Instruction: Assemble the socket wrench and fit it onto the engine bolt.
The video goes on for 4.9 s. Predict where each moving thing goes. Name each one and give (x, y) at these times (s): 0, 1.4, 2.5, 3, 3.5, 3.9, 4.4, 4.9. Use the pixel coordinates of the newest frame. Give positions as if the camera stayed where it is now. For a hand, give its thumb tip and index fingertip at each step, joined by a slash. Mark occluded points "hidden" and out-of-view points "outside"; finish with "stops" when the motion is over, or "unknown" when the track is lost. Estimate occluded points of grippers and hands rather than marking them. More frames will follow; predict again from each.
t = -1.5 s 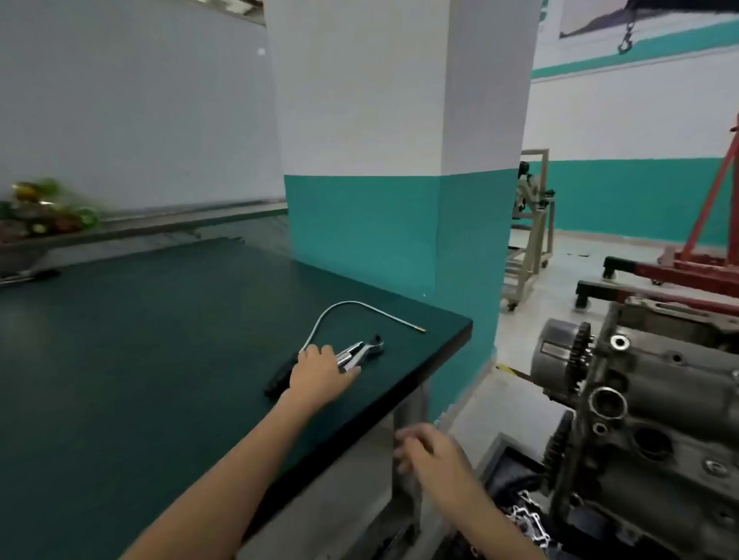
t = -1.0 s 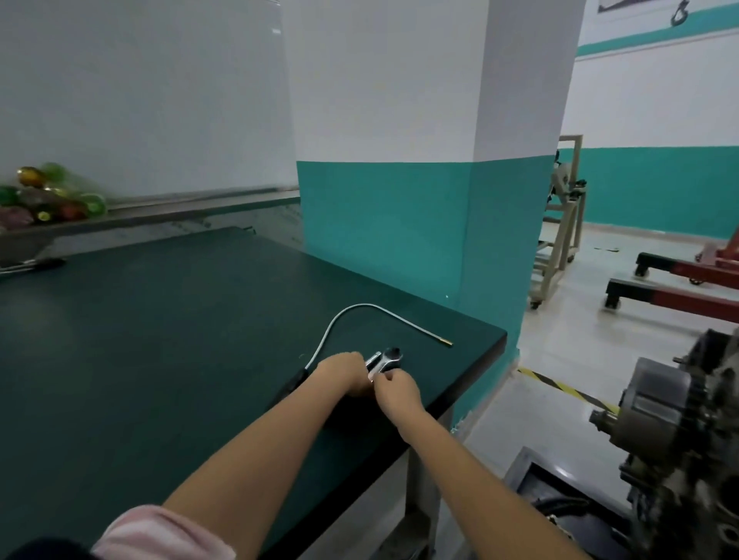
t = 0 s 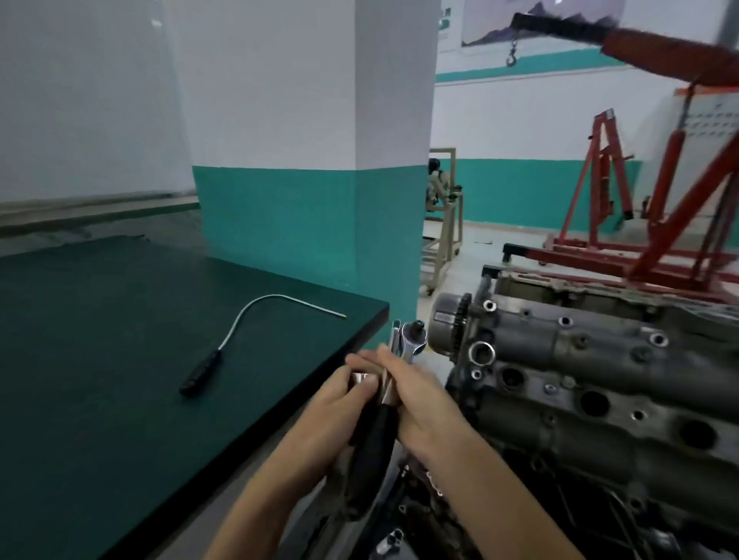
chrome ratchet wrench with black and red handle: (411, 341) (712, 432) (651, 413) (662, 430) (674, 432) (670, 429) (661, 435) (692, 437)
long chrome extension bar: (391, 358) (629, 418) (561, 451) (567, 458) (557, 447) (561, 435) (628, 420) (636, 415)
chrome socket: (360, 381) (528, 351) (575, 401) (579, 420) (582, 405) (592, 390) (602, 416) (591, 419)
left hand: (373, 376)/(389, 376) (558, 336)/(561, 361) (621, 420)/(605, 416) (631, 443)/(614, 438) (632, 431)/(604, 444) (646, 426)/(623, 444) (629, 431)/(600, 412) (610, 424)/(603, 402)
right hand: (371, 347)/(355, 356) (680, 455)/(650, 470) (662, 426)/(651, 446) (669, 399)/(636, 447) (694, 398)/(665, 448) (688, 398)/(665, 450) (677, 401)/(653, 468) (696, 404)/(684, 454)

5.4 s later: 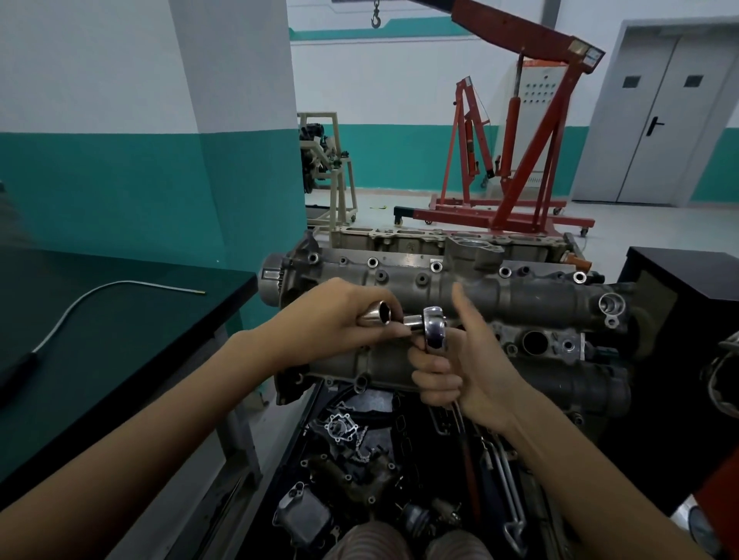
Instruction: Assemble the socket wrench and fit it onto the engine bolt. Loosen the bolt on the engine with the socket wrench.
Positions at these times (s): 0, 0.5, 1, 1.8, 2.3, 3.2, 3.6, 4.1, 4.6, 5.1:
chrome ratchet wrench with black and red handle: (434, 331) (482, 352) (468, 373) (444, 352) (302, 335) (305, 321) (309, 323) (317, 331) stops
long chrome extension bar: (406, 323) (396, 322) (392, 336) (376, 339) hidden hidden hidden hidden hidden hidden
chrome socket: (374, 314) (297, 304) (301, 306) (333, 328) hidden hidden hidden hidden hidden hidden
left hand: (410, 325)/(400, 316) (283, 269)/(294, 289) (262, 276)/(297, 290) (316, 304)/(345, 341) (336, 292)/(306, 297) (323, 336)/(323, 349) (326, 340)/(338, 341) (324, 338)/(337, 331) (330, 333)/(342, 312) (335, 327)/(345, 312)
right hand: (441, 285)/(427, 348) (471, 319)/(476, 367) (458, 344)/(466, 383) (404, 342)/(442, 366) (278, 342)/(327, 340) (275, 319)/(330, 320) (286, 316)/(304, 340) (329, 340)/(329, 334) (329, 357)/(342, 365) (332, 384)/(342, 383)

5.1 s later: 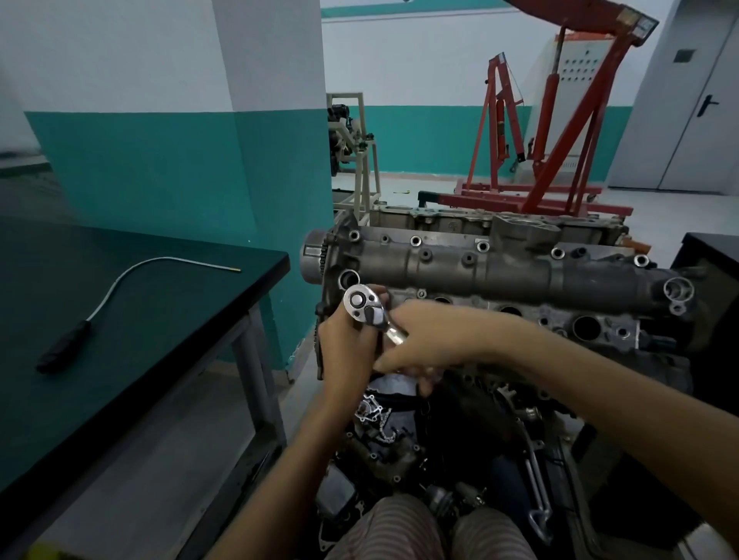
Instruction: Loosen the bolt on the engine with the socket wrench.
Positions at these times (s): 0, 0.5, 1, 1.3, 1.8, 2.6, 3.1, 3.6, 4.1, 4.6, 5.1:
left hand: (378, 305)/(390, 290) (377, 303)/(389, 296) (383, 302)/(392, 302) (374, 306)/(388, 294) (367, 307)/(372, 307) (369, 308)/(380, 296) (370, 306)/(377, 303) (361, 311)/(367, 315) (360, 311)/(359, 322) (360, 318)/(372, 320) (358, 321)/(375, 313)
right hand: (380, 360)/(390, 359) (388, 358)/(412, 361) (377, 369)/(409, 375) (409, 281)/(411, 284) (384, 289)/(392, 289) (375, 303)/(401, 304) (379, 286)/(405, 286) (375, 300)/(403, 304) (370, 313)/(392, 314) (329, 334)/(356, 335) (315, 350)/(324, 348)

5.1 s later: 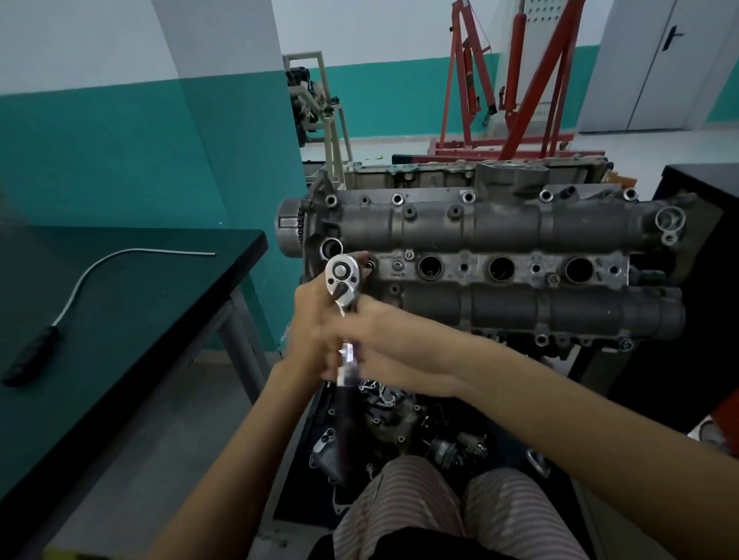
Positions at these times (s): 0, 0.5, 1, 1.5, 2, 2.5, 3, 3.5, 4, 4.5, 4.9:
left hand: (347, 290)/(363, 279) (348, 287)/(365, 284) (363, 285)/(375, 259) (343, 271)/(371, 262) (346, 277)/(364, 267) (348, 291)/(363, 290) (348, 286)/(361, 285) (347, 288)/(353, 301) (348, 287)/(351, 299) (351, 280)/(359, 303) (349, 280)/(352, 297)
right hand: (304, 325)/(314, 322) (312, 319)/(313, 312) (324, 342)/(339, 340) (311, 344)/(321, 348) (317, 347)/(320, 334) (308, 342)/(321, 334) (345, 304)/(359, 278) (360, 272)/(363, 268) (323, 278)/(366, 290) (308, 274)/(370, 297) (370, 266)/(364, 258)

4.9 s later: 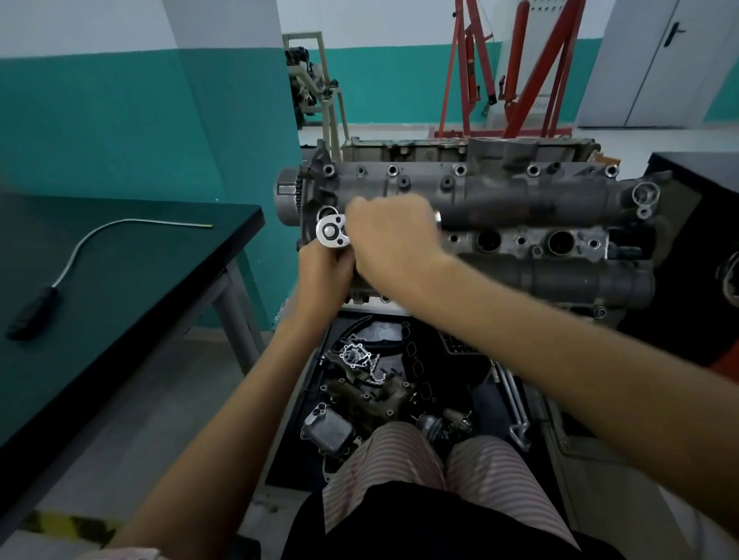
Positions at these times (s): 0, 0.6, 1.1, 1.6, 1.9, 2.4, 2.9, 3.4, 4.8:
left hand: (344, 246)/(347, 260) (344, 244)/(367, 263) (338, 257)/(353, 248) (356, 245)/(344, 243) (359, 247)/(363, 259) unknown
right hand: (365, 228)/(359, 220) (323, 264)/(332, 250) (306, 286)/(325, 269) (320, 287)/(334, 264) (354, 249)/(361, 226) (345, 276)/(355, 256) (348, 254)/(358, 231) (341, 262)/(351, 234) (351, 251)/(357, 234)

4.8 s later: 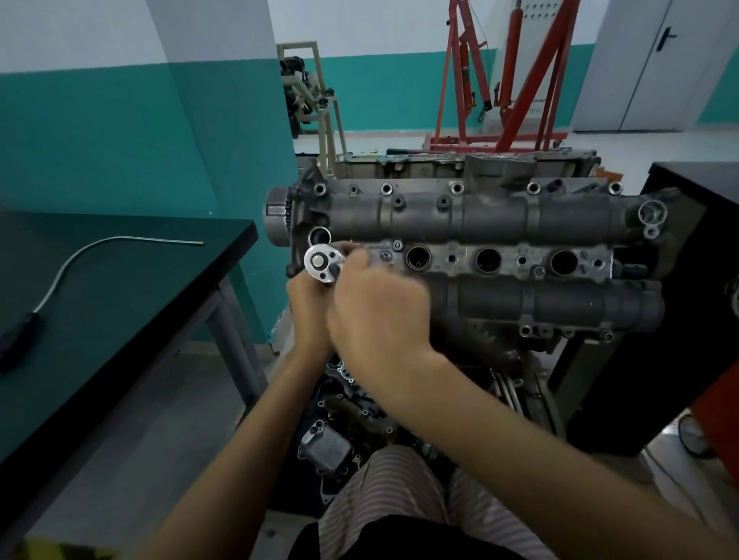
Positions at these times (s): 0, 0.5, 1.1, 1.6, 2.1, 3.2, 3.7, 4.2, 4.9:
chrome ratchet wrench with black and red handle: (324, 264) (325, 268) (328, 267) (336, 262) (342, 254) hidden (324, 258) (329, 262) (330, 269)
left hand: (353, 269)/(353, 267) (353, 261)/(341, 263) (344, 275)/(362, 250) (347, 274)/(356, 264) (345, 271)/(356, 271) unknown
right hand: (343, 279)/(349, 260) (325, 302)/(352, 275) (326, 318)/(338, 297) (340, 277)/(349, 260) (354, 258)/(367, 249) unknown

